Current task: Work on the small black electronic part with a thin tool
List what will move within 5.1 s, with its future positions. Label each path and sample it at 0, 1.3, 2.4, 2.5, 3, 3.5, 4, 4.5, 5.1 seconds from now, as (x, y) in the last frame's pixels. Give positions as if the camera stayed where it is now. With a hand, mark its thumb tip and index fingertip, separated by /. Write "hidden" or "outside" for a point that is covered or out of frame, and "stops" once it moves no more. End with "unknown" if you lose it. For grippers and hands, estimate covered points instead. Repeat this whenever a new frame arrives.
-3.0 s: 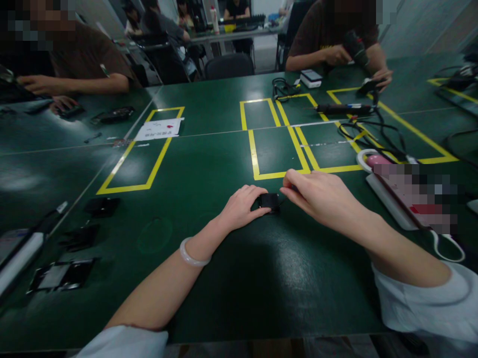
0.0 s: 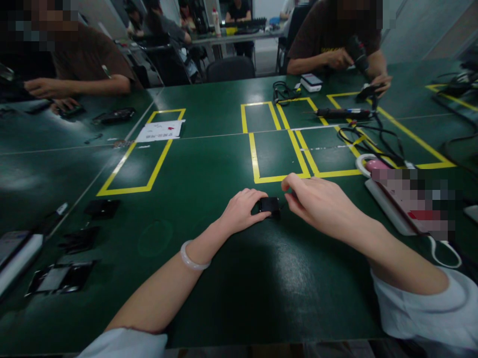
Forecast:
thin yellow-handled screwdriver: (283, 197) (281, 198) hidden hidden (281, 199) (285, 197) (289, 196) (296, 187) (291, 184)
right hand: (288, 194)/(286, 191) (285, 194)/(291, 195) (278, 196)/(286, 196) (280, 196)/(286, 196) (285, 197)/(288, 197) (290, 197)/(290, 196) (293, 200)/(295, 200) (296, 182)/(296, 180) (290, 179)/(289, 179)

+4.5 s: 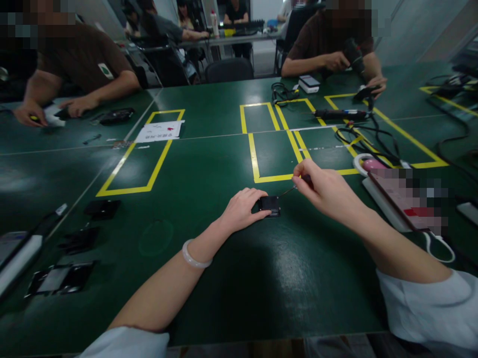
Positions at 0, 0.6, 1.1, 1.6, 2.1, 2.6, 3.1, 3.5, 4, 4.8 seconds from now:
thin yellow-handled screwdriver: (296, 185) (291, 182) (281, 185) (279, 190) (284, 182) stops
right hand: (296, 180)/(296, 179) (290, 178)/(289, 178) (278, 177)/(285, 177) (274, 179)/(280, 179) (280, 175)/(282, 176) (281, 180)/(278, 176) (282, 178)/(277, 175) (277, 178)/(281, 178) (280, 183)/(272, 178) (280, 180)/(281, 178)

